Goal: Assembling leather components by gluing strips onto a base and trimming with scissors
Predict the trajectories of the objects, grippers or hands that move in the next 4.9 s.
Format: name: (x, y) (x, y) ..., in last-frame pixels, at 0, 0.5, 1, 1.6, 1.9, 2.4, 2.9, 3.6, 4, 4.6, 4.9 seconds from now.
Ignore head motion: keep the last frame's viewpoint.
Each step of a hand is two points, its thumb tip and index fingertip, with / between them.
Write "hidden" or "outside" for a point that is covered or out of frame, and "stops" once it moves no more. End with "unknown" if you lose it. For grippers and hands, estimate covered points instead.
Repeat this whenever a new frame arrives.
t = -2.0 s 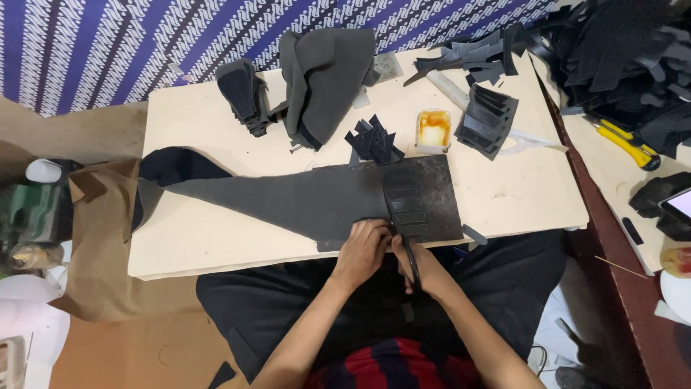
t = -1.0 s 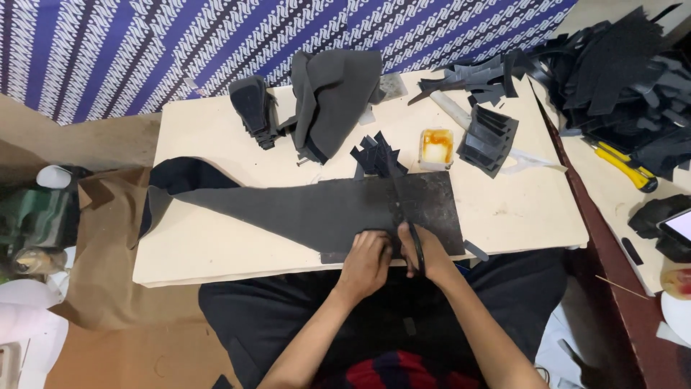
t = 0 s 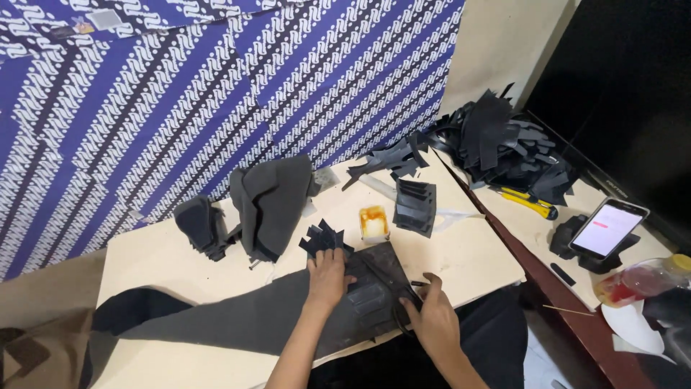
black scissors: (399, 294) (411, 296) (411, 296) (411, 296) (411, 296) (394, 291) (434, 276) (424, 273) stops
long dark grey leather sheet: (254, 316) (254, 316) (254, 316) (254, 316) (254, 316) (242, 323) (220, 324) (221, 330) (258, 340) (257, 331) (268, 319)
leather panel with glued strips: (368, 297) (364, 296) (366, 289) (417, 196) (410, 206) stops
left hand: (353, 279)/(344, 264) (354, 280)/(346, 265) (359, 272)/(363, 264) (347, 304)/(341, 292) (339, 297)/(336, 290) (328, 301)/(310, 281) (286, 305)/(267, 291) (309, 316)/(313, 304) (247, 377)/(233, 355) (210, 330)/(198, 318) (255, 314)/(240, 296)
right hand: (403, 301)/(423, 277) (370, 292)/(375, 263) (352, 278)/(363, 251) (425, 178)/(439, 170) (392, 245)/(396, 242) (396, 304)/(408, 284) (435, 292)/(454, 280) (340, 329)/(360, 258) (362, 272)/(369, 263) (382, 274)/(390, 268) (382, 272)/(390, 263)

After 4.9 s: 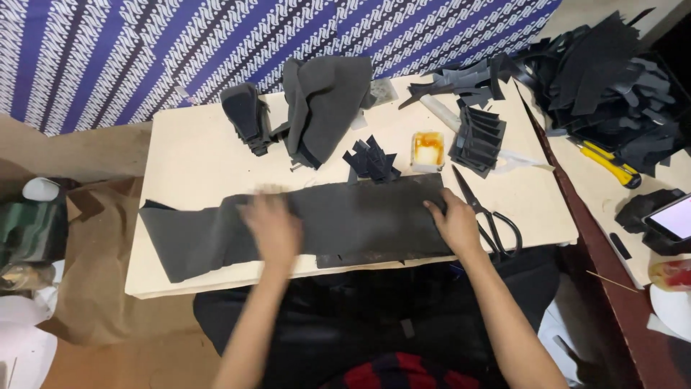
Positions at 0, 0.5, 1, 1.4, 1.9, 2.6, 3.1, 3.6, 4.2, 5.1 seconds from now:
long dark grey leather sheet: (302, 224) (296, 224) (292, 226) (294, 229) (288, 235) (284, 238) (284, 239) (295, 237) (295, 229) (292, 233)
left hand: (291, 216)/(280, 196) (336, 256)/(335, 258) (275, 256)/(271, 231) (293, 206)/(285, 206) (373, 233)/(362, 198) (358, 209)/(351, 185) (341, 203)/(349, 168) (403, 258)/(387, 205) (288, 209)/(281, 207) (417, 242)/(418, 205)
right hand: (427, 202)/(437, 195) (426, 204)/(438, 197) (425, 203)/(437, 189) (426, 207)/(438, 195) (427, 205)/(438, 196) (410, 202)/(408, 199) (347, 313)/(339, 319) (404, 204)/(433, 210) (431, 216)/(441, 214) (407, 217)/(423, 179)

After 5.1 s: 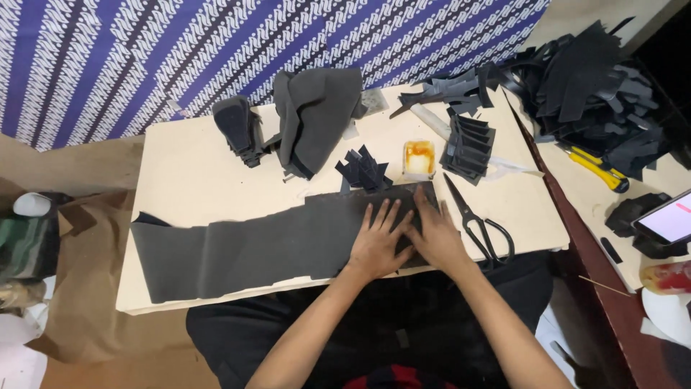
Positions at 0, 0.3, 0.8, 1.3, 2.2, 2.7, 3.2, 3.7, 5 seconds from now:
small black leather strip: hidden hidden hidden (349, 173) (375, 217) (376, 222) (378, 224) stops
left hand: (413, 250)/(412, 213) (417, 248)/(413, 212) (345, 182)/(349, 176) (342, 177)/(347, 173) (375, 225)/(378, 218) (378, 235)/(376, 225) (365, 226)/(370, 220) (370, 230)/(372, 220) (373, 222)/(373, 211)
right hand: (401, 225)/(417, 187) (407, 179)/(423, 161) (418, 156)/(426, 154) (424, 172)/(433, 168) (426, 181)/(439, 192) (387, 220)/(380, 213) (389, 236)/(381, 229) (391, 251)/(381, 241) (394, 263)/(393, 254)

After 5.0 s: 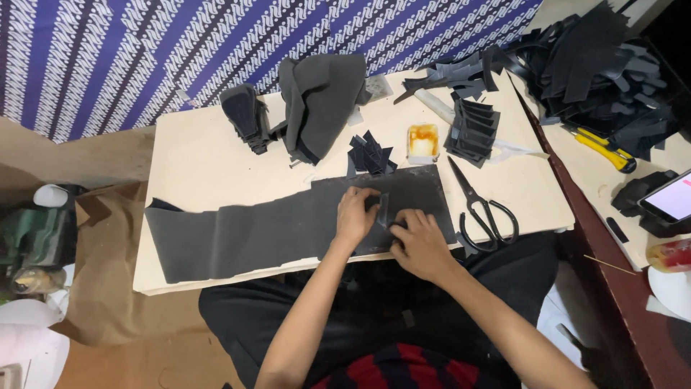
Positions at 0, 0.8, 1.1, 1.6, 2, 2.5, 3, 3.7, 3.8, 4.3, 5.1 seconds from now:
small black leather strip: (383, 210) (414, 221) (435, 207) (435, 226) (433, 233) (436, 233) (438, 234) (441, 237) (442, 237) hidden hidden
left hand: (377, 206)/(377, 195) (409, 228)/(413, 233) (405, 208)/(403, 209) (418, 225)/(408, 221) (415, 228)/(412, 228) (418, 231)/(412, 233) (423, 238)/(426, 224) (443, 261)/(440, 236) (442, 261)/(440, 237) (438, 272)/(436, 239) (388, 163)/(376, 158)
right hand: (398, 244)/(396, 236) (419, 220)/(430, 216) (459, 209)/(478, 195) (455, 227)/(467, 219) (452, 233)/(466, 224) (454, 232)/(467, 224) (456, 233)/(469, 225) (448, 246)/(450, 224) (452, 250)/(459, 220) (433, 258)/(435, 228) (407, 152)/(417, 149)

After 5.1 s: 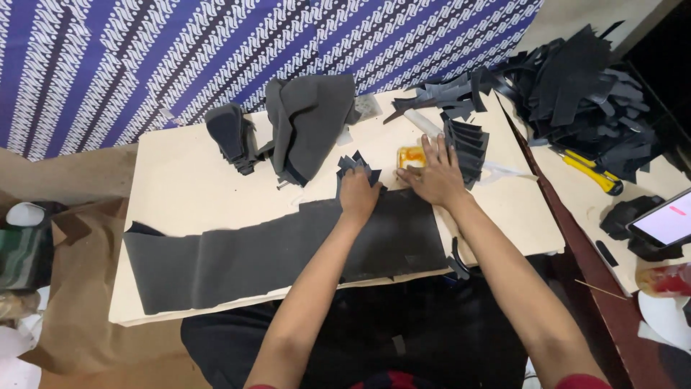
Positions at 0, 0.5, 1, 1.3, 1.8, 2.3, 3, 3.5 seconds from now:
small black leather strip: hidden (357, 170) (374, 240) stops
left hand: (378, 183)/(366, 178) (359, 171)/(360, 173) (369, 244)/(365, 236) (371, 254)/(371, 247) (369, 256)/(367, 248) (366, 263)/(364, 254) (367, 264)/(367, 263) (366, 264)/(366, 261)
right hand: (397, 174)/(408, 170) (414, 180)/(420, 174) (410, 197)/(424, 203) (389, 241)/(384, 233) (386, 244)/(379, 237) (390, 270)/(377, 263) (389, 245)/(377, 231) (393, 274)/(381, 265)

